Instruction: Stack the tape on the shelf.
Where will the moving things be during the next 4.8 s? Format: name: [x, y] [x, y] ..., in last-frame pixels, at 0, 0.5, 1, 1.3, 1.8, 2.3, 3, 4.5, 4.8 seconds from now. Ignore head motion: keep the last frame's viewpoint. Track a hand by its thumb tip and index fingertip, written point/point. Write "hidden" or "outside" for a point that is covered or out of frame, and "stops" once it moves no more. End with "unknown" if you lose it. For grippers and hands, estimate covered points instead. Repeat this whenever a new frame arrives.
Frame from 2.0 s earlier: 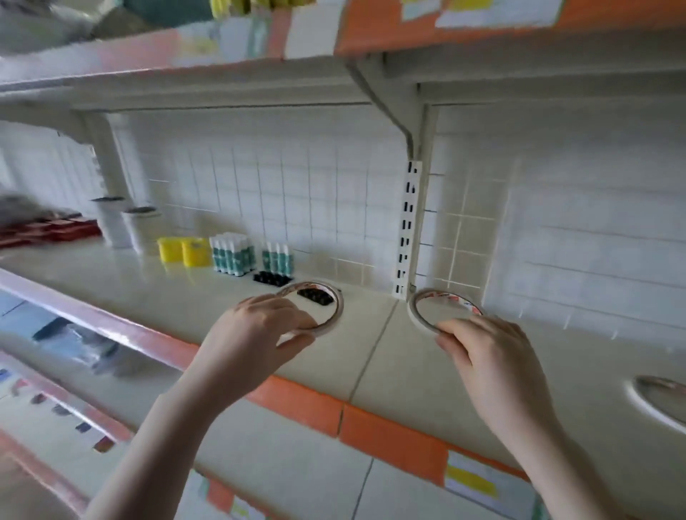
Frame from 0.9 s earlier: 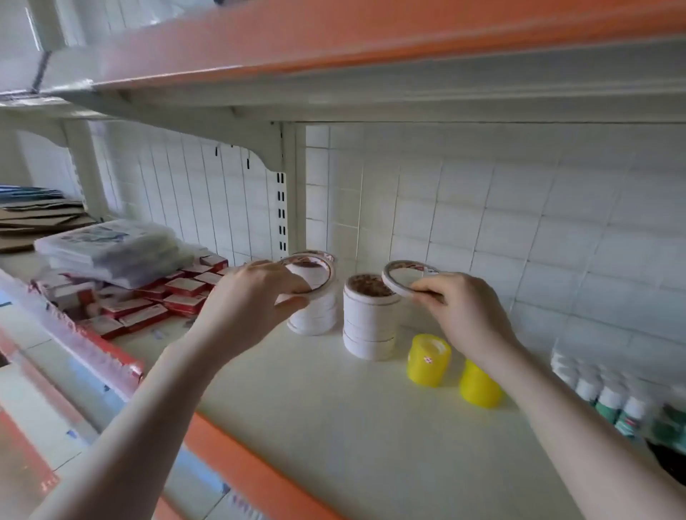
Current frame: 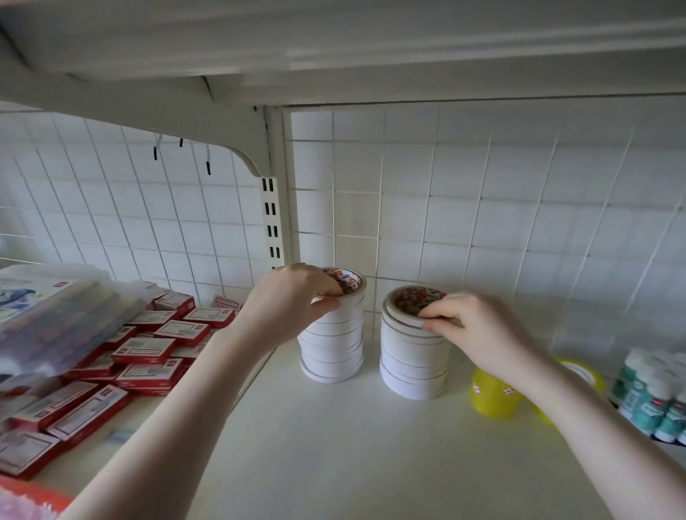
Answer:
left hand: [337, 296]/[341, 294] [334, 297]/[343, 300] [332, 298]/[342, 296] [330, 298]/[343, 295] [335, 339]/[340, 303] outside outside unknown
right hand: [421, 322]/[415, 319] [415, 323]/[407, 319] [417, 325]/[408, 319] [416, 324]/[406, 318] [535, 369]/[541, 350] outside unknown

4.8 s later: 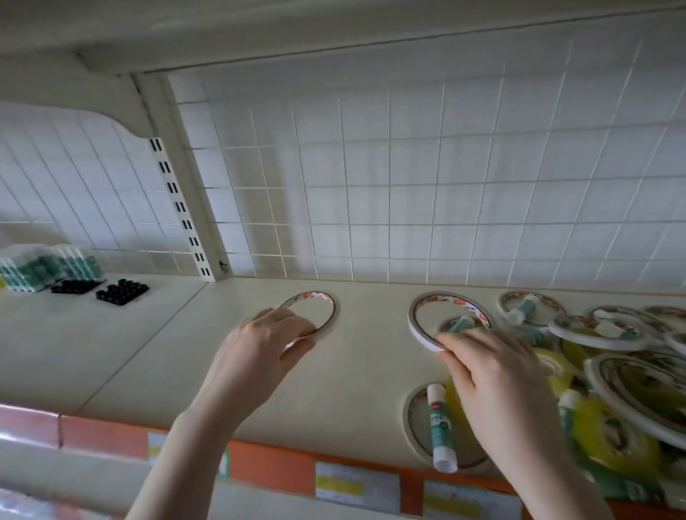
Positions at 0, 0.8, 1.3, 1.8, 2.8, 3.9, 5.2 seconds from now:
white double-sided tape roll: [307, 315] outside outside outside outside outside hidden
white double-sided tape roll: [450, 323] outside outside outside outside outside hidden
left hand: [313, 343]/[313, 340] outside outside outside outside outside outside
right hand: [451, 356]/[447, 344] [10, 326]/outside outside outside outside outside [142, 332]/[148, 317]

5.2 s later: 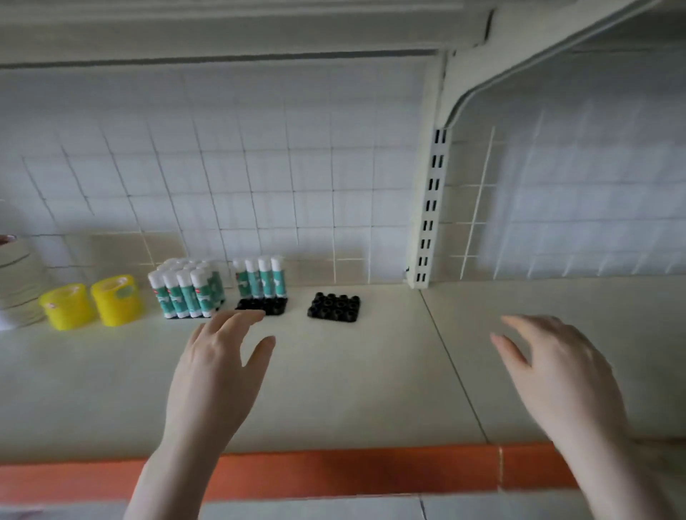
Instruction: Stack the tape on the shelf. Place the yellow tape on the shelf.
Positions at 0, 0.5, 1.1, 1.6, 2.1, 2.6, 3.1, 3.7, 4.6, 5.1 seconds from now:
green and white glue stick: hidden outside outside outside outside outside outside outside [237, 322] [235, 271]
yellow tape roll: hidden outside outside outside outside outside outside outside [336, 315] [308, 287]
left hand: [267, 342]/[260, 315] [503, 400]/[489, 369] outside outside outside outside outside outside [238, 307]/[234, 290] [236, 252]/[234, 242]
right hand: [499, 343]/[511, 325] outside outside outside outside outside outside outside [341, 346]/[338, 333] [305, 305]/[308, 295]

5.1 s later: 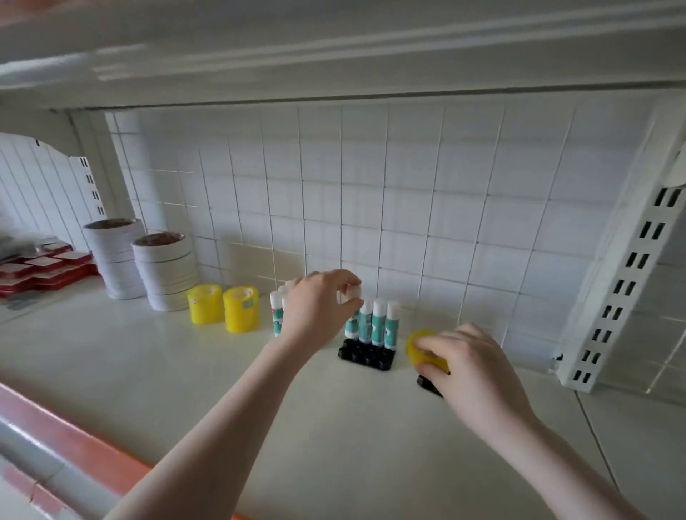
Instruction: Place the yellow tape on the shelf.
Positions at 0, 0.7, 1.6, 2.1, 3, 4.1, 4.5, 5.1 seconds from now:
green and white glue stick: [352, 313] [353, 322] [353, 321] [349, 325] [349, 324] [347, 328] [349, 322] [349, 322]
yellow tape roll: [428, 352] [415, 366] [425, 366] [430, 364] [436, 362] [430, 361] [408, 332] [254, 281]
left hand: [357, 293]/[357, 281] [354, 302]/[353, 291] [351, 305]/[356, 296] [351, 303]/[356, 298] [352, 310]/[353, 307] [350, 306]/[350, 302] [313, 302]/[313, 290] [164, 339]/[160, 323]
right hand: [421, 375]/[428, 365] [409, 395]/[413, 379] [418, 394]/[423, 380] [423, 392]/[427, 377] [429, 391]/[429, 370] [419, 391]/[419, 368] [402, 360]/[398, 335] [246, 295]/[246, 289]

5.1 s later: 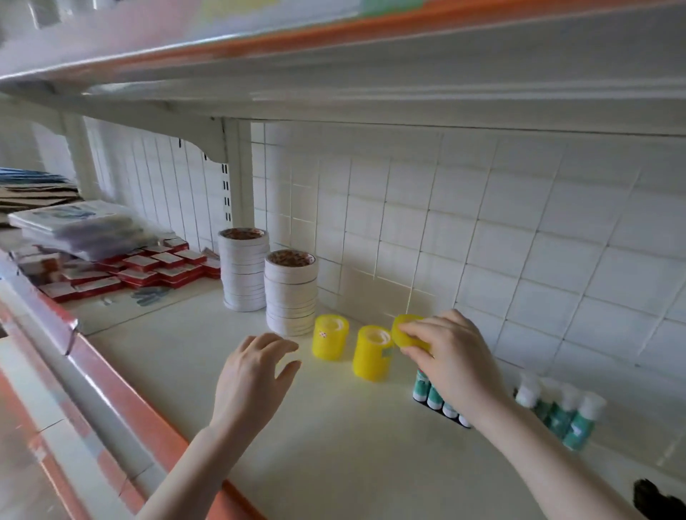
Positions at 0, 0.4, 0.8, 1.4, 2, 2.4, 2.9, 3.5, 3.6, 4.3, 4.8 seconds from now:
yellow tape roll: [411, 332] [376, 331] stops
left hand: [295, 378]/[296, 359] [292, 369]/[291, 359] [294, 369]/[295, 359] [294, 373]/[297, 360] [468, 496]/[453, 453] outside unknown
right hand: [403, 349]/[401, 341] [369, 336]/[365, 324] [368, 345]/[360, 317] [397, 327]/[395, 310] outside unknown

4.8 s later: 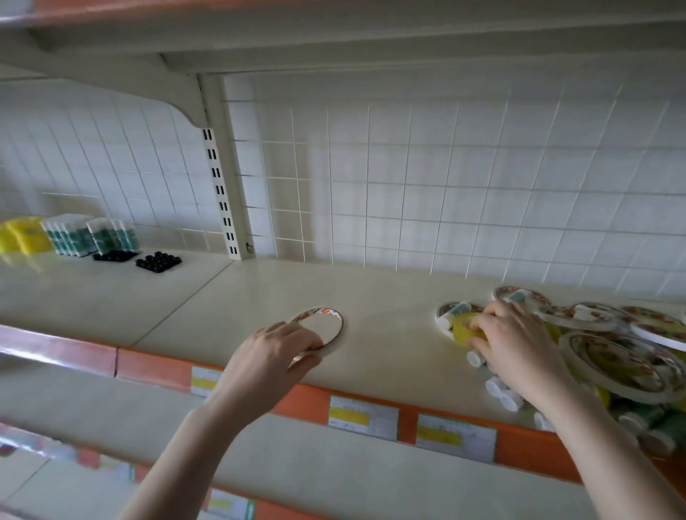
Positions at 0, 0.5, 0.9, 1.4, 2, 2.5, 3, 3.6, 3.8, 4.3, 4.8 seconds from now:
white double-sided tape roll: [315, 331] [122, 306] outside outside outside outside outside outside outside outside outside
yellow tape roll: [469, 329] [269, 297] [86, 270] [15, 224] outside [2, 225] stops
left hand: [318, 358]/[319, 354] [119, 335]/[122, 327] outside outside outside outside outside outside outside outside outside
right hand: [465, 334]/[472, 329] [267, 323]/[267, 309] [75, 291]/[86, 279] [11, 239]/[21, 231] outside outside/[11, 215] outside/[19, 217] outside/[9, 201] outside/[1, 202] outside outside/[4, 210]

